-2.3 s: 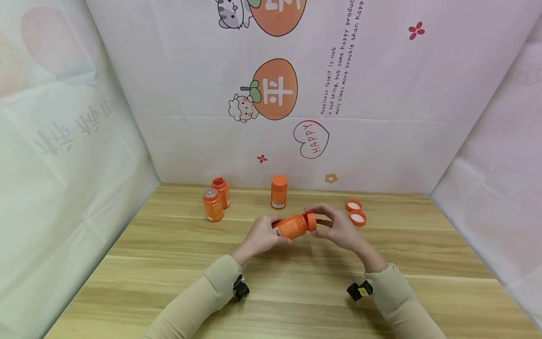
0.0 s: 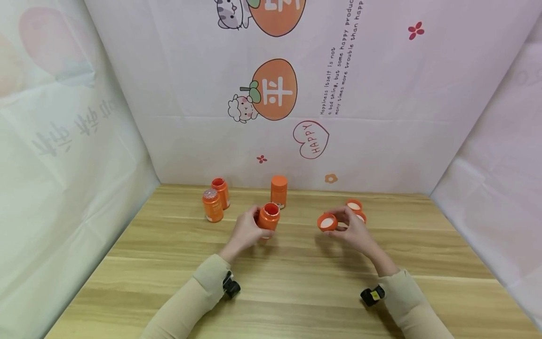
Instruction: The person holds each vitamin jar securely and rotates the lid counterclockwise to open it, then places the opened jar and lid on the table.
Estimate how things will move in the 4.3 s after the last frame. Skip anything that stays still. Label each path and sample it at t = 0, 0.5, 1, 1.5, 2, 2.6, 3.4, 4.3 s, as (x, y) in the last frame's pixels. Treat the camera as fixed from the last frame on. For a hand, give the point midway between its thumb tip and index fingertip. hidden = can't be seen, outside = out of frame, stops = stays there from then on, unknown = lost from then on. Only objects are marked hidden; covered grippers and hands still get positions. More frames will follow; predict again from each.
orange vitamin jar: (268, 219) (260, 218) (253, 217) (247, 216) (240, 217) (231, 218) (221, 219) (215, 220)
orange jar lid: (328, 222) (333, 224) (338, 227) (344, 230) (351, 231) (357, 233) (364, 232) (365, 231)
left hand: (275, 222) (268, 221) (261, 219) (255, 219) (247, 219) (237, 220) (228, 220) (220, 222)
right hand: (333, 222) (338, 223) (339, 225) (346, 230) (353, 230) (359, 232) (366, 232) (367, 232)

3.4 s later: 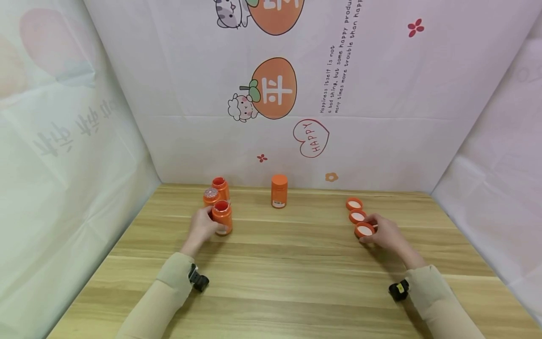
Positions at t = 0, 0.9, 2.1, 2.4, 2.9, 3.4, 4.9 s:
orange vitamin jar: (222, 218) (215, 219) (207, 219) stops
left hand: (228, 219) (221, 221) (213, 221) (212, 220) (211, 220) (207, 223) (223, 237)
right hand: (366, 231) (368, 230) (369, 232) (370, 232) (370, 232) (376, 234) (365, 244)

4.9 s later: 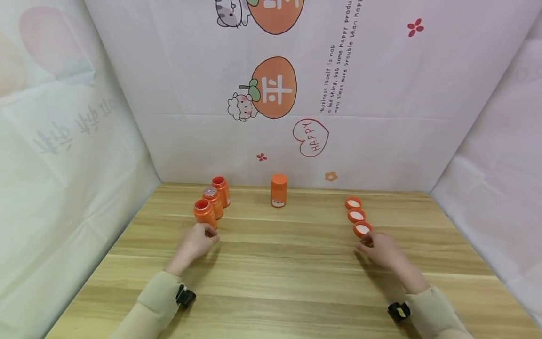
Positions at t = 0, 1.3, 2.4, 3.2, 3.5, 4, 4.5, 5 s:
left hand: (223, 236) (253, 226) (267, 212) (271, 203) (272, 201) (278, 198) (284, 195) (284, 196)
right hand: (364, 243) (334, 232) (324, 225) stops

